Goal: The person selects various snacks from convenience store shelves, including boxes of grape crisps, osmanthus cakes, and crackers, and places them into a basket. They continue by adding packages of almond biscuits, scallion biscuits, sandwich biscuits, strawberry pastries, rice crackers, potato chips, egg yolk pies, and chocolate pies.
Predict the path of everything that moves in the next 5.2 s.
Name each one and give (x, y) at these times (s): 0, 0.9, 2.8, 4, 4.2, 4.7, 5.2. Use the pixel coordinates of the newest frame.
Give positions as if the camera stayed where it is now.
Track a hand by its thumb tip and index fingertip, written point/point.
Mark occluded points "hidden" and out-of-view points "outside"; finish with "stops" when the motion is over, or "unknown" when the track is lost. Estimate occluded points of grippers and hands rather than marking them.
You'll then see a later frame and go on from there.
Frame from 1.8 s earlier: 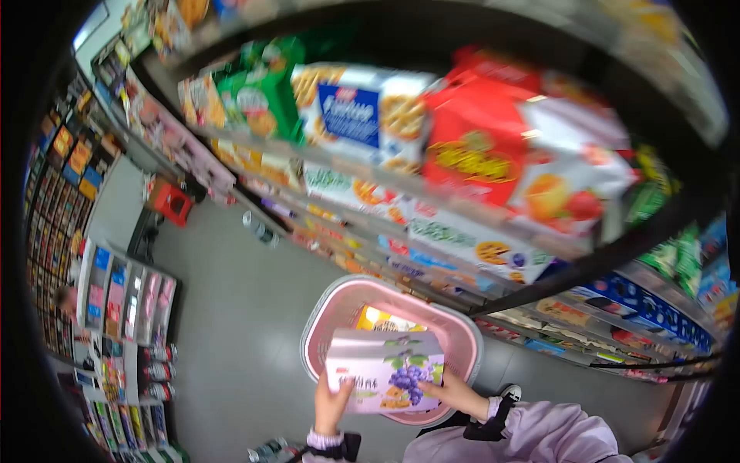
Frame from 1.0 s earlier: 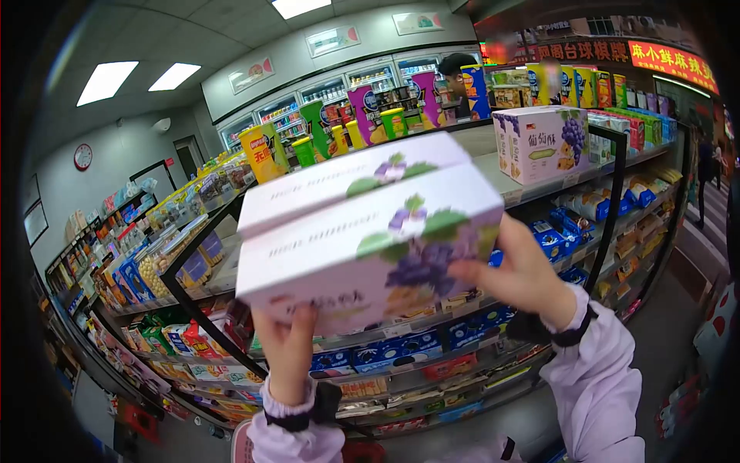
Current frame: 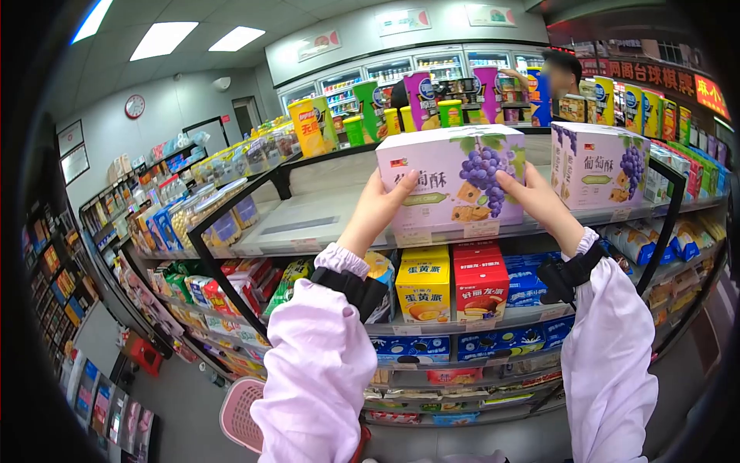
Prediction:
yellow osmanthus cake box: (288, 418) (288, 418) (241, 400) (281, 210) stops
left hand: (415, 172)/(412, 169) (328, 394)/(331, 384) (219, 415)/(210, 407) (247, 232)/(240, 212) (240, 283)/(222, 256) outside/(299, 462) outside
right hand: (497, 173)/(501, 158) (389, 390)/(386, 364) (275, 412)/(267, 390) (312, 230)/(326, 201) (314, 288)/(313, 256) outside outside

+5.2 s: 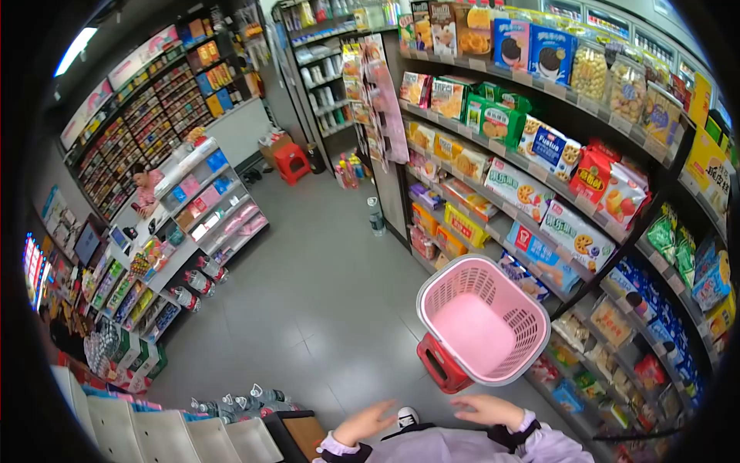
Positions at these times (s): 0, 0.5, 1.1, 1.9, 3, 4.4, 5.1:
red almond biscuit pack: (415, 89) (415, 89) (415, 89) (413, 87) (414, 84) (430, 78) (422, 76)
stack of red almond biscuit packs: hidden hidden (431, 78) (431, 78) (431, 78) (424, 90) (414, 90)
left hand: (397, 420)/(396, 402) (350, 337)/(358, 321) (348, 205)/(355, 204) (401, 110)/(409, 104) (399, 85)/(408, 86) (406, 90)/(415, 93) (395, 93)/(408, 95)
right hand: (457, 417)/(453, 403) (420, 337)/(420, 332) (418, 222)/(421, 221) (417, 85)/(426, 77) (421, 67)/(431, 60) (429, 100)/(436, 91) (422, 96)/(426, 91)

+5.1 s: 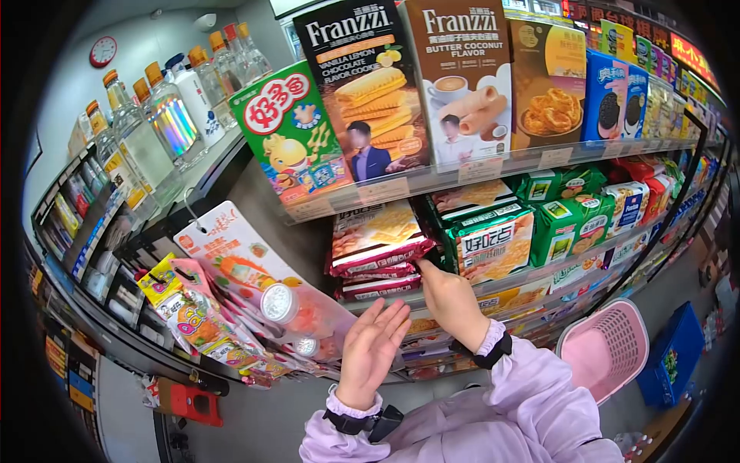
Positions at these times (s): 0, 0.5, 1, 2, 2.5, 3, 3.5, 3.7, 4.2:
red almond biscuit pack: (377, 235) (387, 241) (386, 243) (384, 243) (385, 242) (387, 237) (387, 238) (390, 237) (402, 252)
stack of red almond biscuit packs: (378, 274) (391, 281) (390, 286) (388, 285) (392, 284) (397, 282) (397, 283) (398, 282) (415, 301)
left hand: (380, 324)/(387, 299) (384, 345)/(347, 310) (405, 314)/(346, 297) (375, 292)/(334, 285) (379, 278)/(334, 275) (378, 272)/(334, 271) (379, 271)/(334, 270) (380, 271)/(343, 269) (402, 301)/(349, 301)
right hand: (426, 279)/(420, 262) (441, 284)/(437, 270) (420, 303)/(436, 261) (434, 299)/(438, 265) (418, 295)/(427, 262) (423, 295)/(429, 265) (419, 292)/(429, 265) (422, 291)/(430, 261) (436, 312)/(446, 274)

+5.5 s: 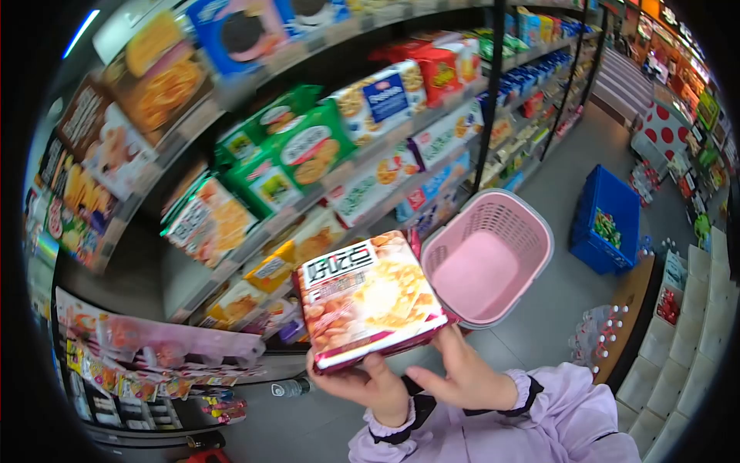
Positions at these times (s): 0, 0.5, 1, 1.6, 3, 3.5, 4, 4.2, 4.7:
red almond biscuit pack: (370, 299) (485, 246) (463, 250) (451, 252) (467, 269) (470, 273) (459, 261) stops
stack of red almond biscuit packs: (379, 350) (489, 269) (470, 266) (465, 264) (477, 283) (479, 286) (466, 273) stops
left hand: (366, 356)/(307, 349) (482, 270)/(455, 268) (459, 266)/(445, 265) (451, 270)/(441, 274) (465, 276)/(459, 281) (468, 279)/(466, 297) (458, 269)/(447, 272) (455, 271)/(442, 274) (463, 276)/(443, 271)
right hand: (410, 374)/(424, 322) (497, 288)/(502, 265) (475, 269)/(478, 260) (471, 255)/(470, 257) (485, 277)/(482, 282) (479, 275)/(480, 283) (471, 265)/(464, 267) (465, 265)/(459, 265) (470, 268)/(475, 252)

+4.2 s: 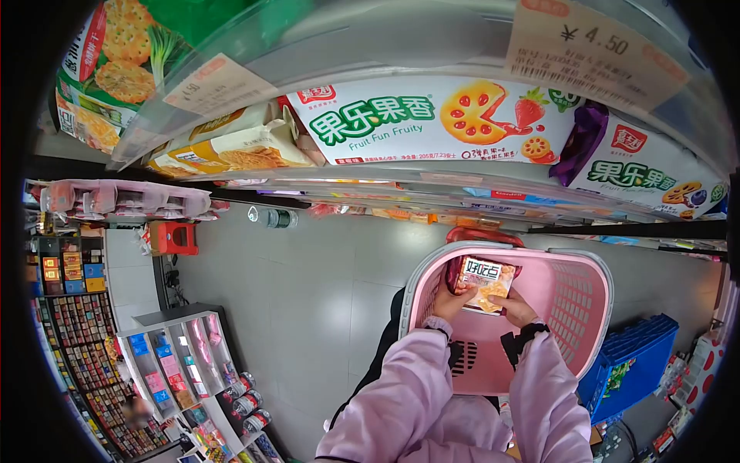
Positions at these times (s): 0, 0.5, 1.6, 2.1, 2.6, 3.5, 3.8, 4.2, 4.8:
green walnut biscuit pack: (87, 125) (87, 125) (87, 125) (80, 133) (94, 174) hidden hidden (77, 71) (99, 50)
stack of green walnut biscuit packs: hidden hidden (77, 75) (77, 75) (77, 75) (77, 75) (77, 75) (83, 111) (105, 92)
left hand: (475, 289)/(462, 273) (471, 310)/(460, 283) (80, 176)/(76, 155) (89, 164)/(90, 143) (72, 185)/(79, 172) (43, 178)/(51, 134) unknown
right hand: (490, 297)/(489, 282) (491, 302)/(519, 283) unknown

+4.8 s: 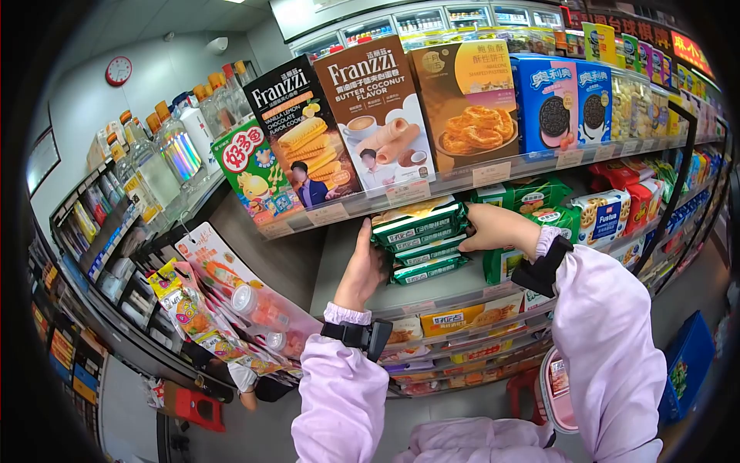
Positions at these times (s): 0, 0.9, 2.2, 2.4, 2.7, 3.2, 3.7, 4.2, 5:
green walnut biscuit pack: (419, 216) (413, 219) (379, 238) (379, 239) (384, 238) (401, 231) (403, 236) (407, 242) (419, 271)
stack of green walnut biscuit packs: (425, 252) (420, 255) (393, 276) (393, 278) (395, 279) (406, 276) (410, 285) (417, 295) (432, 327)
left hand: (364, 220)/(387, 226) (357, 223)/(391, 235) (323, 246)/(353, 243) (324, 247)/(353, 243) (325, 248)/(356, 243) (340, 238)/(364, 232) (342, 247)/(366, 239) (342, 258)/(372, 251) (340, 300)/(370, 280)
right hand: (461, 248)/(456, 219) (455, 263)/(472, 236) (410, 281)/(427, 216) (406, 277)/(421, 220) (410, 277)/(417, 227) (421, 268)/(426, 230) (427, 278)/(435, 238) (435, 291)/(440, 242) (454, 333)/(452, 280)

